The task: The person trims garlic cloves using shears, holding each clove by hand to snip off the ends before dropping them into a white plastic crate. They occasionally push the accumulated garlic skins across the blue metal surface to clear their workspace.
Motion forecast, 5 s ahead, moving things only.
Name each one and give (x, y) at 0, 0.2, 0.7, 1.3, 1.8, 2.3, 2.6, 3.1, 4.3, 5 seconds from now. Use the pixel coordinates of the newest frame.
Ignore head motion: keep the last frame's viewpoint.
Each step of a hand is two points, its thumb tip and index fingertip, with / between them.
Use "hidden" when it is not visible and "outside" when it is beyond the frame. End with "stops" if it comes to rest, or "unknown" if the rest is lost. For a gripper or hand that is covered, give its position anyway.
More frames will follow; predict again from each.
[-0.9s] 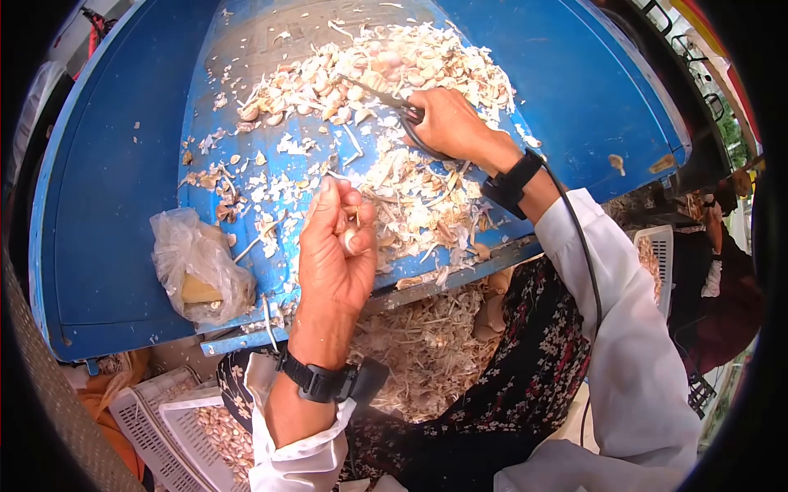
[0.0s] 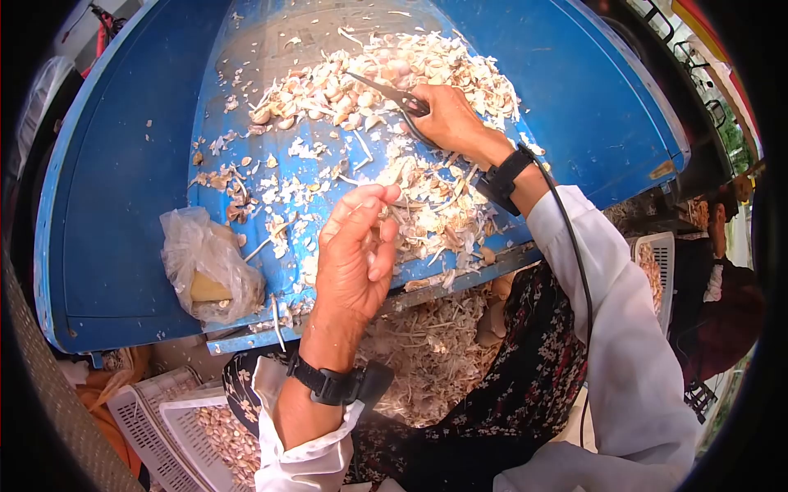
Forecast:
black-handled metal shears: (399, 98) (396, 114) (387, 112) (381, 157) (379, 188) (379, 190) (373, 190) (435, 92) (724, 200) (479, 96)
handful of garlic cloves: (373, 228) (368, 229) (373, 226) (356, 226) (338, 224) (338, 229) (330, 230) (334, 217) (358, 233) (377, 233)
small garlic clove: hidden hidden (362, 176) (354, 189) (315, 187) (310, 186) (297, 188) hidden hidden hidden
left hand: (370, 198)/(376, 187) (355, 191)/(368, 189) (351, 184)/(374, 184) (335, 185)/(352, 184) (306, 195)/(326, 195) (299, 191)/(317, 189) (293, 195)/(307, 193) (311, 187)/(328, 183) (334, 191)/(367, 200) (345, 193)/(375, 213)
right hand: (409, 119)/(419, 111) (420, 124)/(421, 116) (375, 175)/(370, 155) (376, 196)/(395, 172) (392, 213)/(414, 174) (385, 213)/(412, 189) (382, 215)/(413, 189) (421, 117)/(440, 115) (702, 182)/(701, 180) (473, 108)/(490, 108)

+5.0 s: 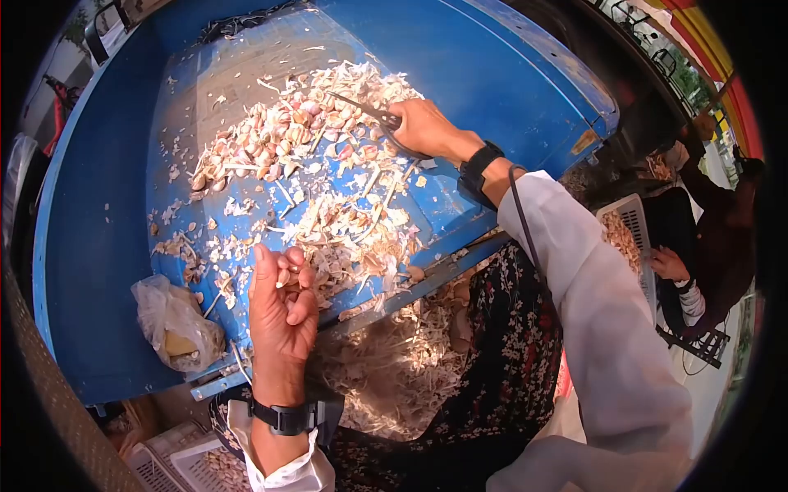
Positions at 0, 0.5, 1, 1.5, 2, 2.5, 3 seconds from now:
black-handled metal shears: (383, 118) (343, 146) (316, 193) (313, 200) (312, 191) (322, 160) (310, 195)
handful of garlic cloves: (287, 278) (314, 278) (289, 283) (290, 276) (306, 276) (320, 284) (309, 269)
garlic piece with papery skin: hidden (332, 189) (306, 241) (305, 237) (303, 250) (319, 188) (307, 244)
left hand: (254, 249)/(281, 261) (297, 252)/(312, 246) (299, 249)/(301, 234) (301, 243)/(305, 240) (289, 246)/(301, 243) (339, 258)/(344, 254) (295, 245)/(311, 244)
right hand: (377, 133)/(398, 126) (344, 203)/(339, 182) (315, 246)/(315, 230) (317, 245)/(316, 226) (314, 246)/(316, 233) (317, 192)/(324, 179) (307, 242)/(314, 232)

